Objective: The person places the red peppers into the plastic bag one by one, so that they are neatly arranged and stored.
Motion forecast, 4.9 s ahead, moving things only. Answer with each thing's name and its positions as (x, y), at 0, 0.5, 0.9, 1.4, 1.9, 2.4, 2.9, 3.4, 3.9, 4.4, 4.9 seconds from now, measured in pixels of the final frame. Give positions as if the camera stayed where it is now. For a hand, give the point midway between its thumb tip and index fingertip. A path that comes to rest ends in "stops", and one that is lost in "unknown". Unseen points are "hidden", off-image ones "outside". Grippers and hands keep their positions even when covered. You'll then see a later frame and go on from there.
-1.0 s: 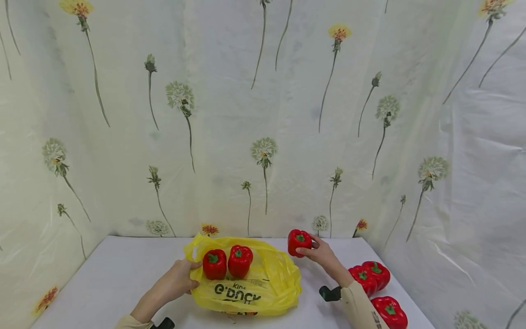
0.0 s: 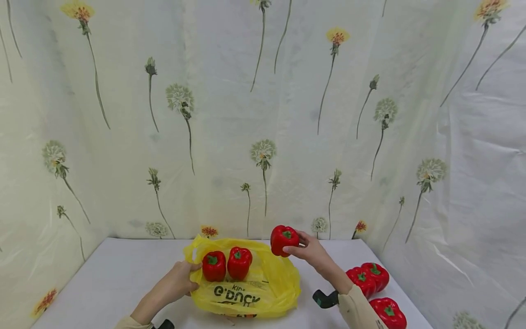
red bell pepper: (284, 240) (265, 248) (256, 253) (239, 265) (224, 275) (219, 283) (213, 290) (210, 293) stops
right hand: (295, 237) (278, 243) (269, 247) (253, 256) (238, 265) (232, 274) (226, 283) (223, 286) (223, 288) (225, 282) (233, 276)

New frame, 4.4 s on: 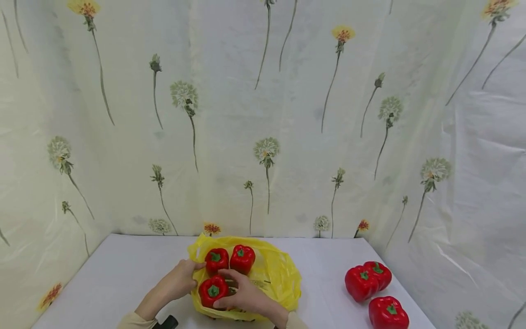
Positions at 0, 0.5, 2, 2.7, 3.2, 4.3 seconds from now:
right hand: (228, 280) (236, 274) (293, 262) (322, 264) (350, 262) (387, 270)

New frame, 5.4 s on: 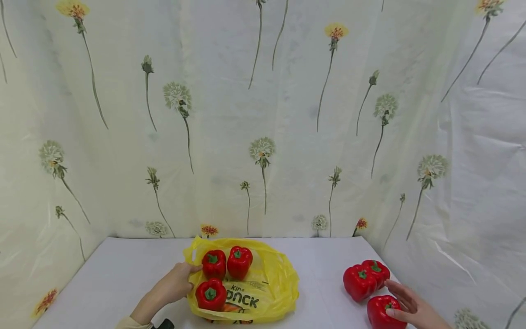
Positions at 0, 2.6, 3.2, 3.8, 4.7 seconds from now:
red bell pepper: (385, 313) (382, 309) (379, 307) (373, 304) (349, 287)
right hand: (392, 287) (389, 300) (387, 296) (383, 292) (361, 275)

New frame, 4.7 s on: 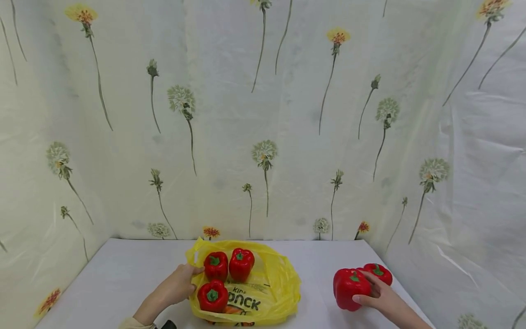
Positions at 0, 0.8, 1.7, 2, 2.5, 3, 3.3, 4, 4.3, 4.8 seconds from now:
red bell pepper: (352, 289) (322, 274) (289, 266) (282, 266) (273, 267) (267, 268) (264, 268) stops
right hand: (364, 278) (332, 265) (298, 256) (292, 256) (282, 257) (277, 259) (276, 258) (276, 264) stops

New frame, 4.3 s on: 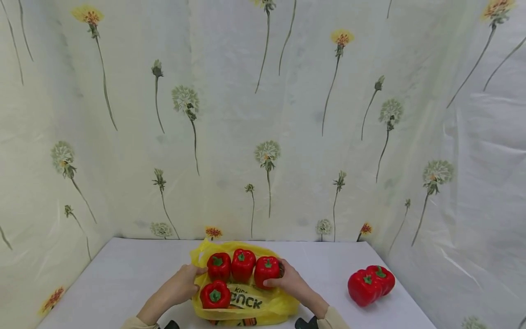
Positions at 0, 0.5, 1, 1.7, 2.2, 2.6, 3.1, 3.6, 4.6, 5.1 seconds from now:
right hand: (278, 266) (281, 263) (284, 258) (293, 257) (307, 257) (321, 258) (340, 259) (353, 258) (381, 253) (385, 255)

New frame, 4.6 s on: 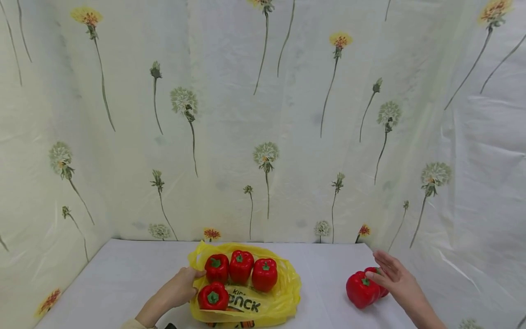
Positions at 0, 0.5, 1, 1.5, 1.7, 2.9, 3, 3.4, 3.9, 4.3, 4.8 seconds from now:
red bell pepper: (362, 289) (362, 289) (362, 289) (362, 289) (362, 288) (350, 289) (349, 289) (351, 289) (351, 287) (351, 282) (348, 278)
right hand: (379, 255) (383, 257) (380, 263) (377, 268) (375, 270) (359, 281) (359, 282) (361, 282) (363, 280) (364, 276) (361, 273)

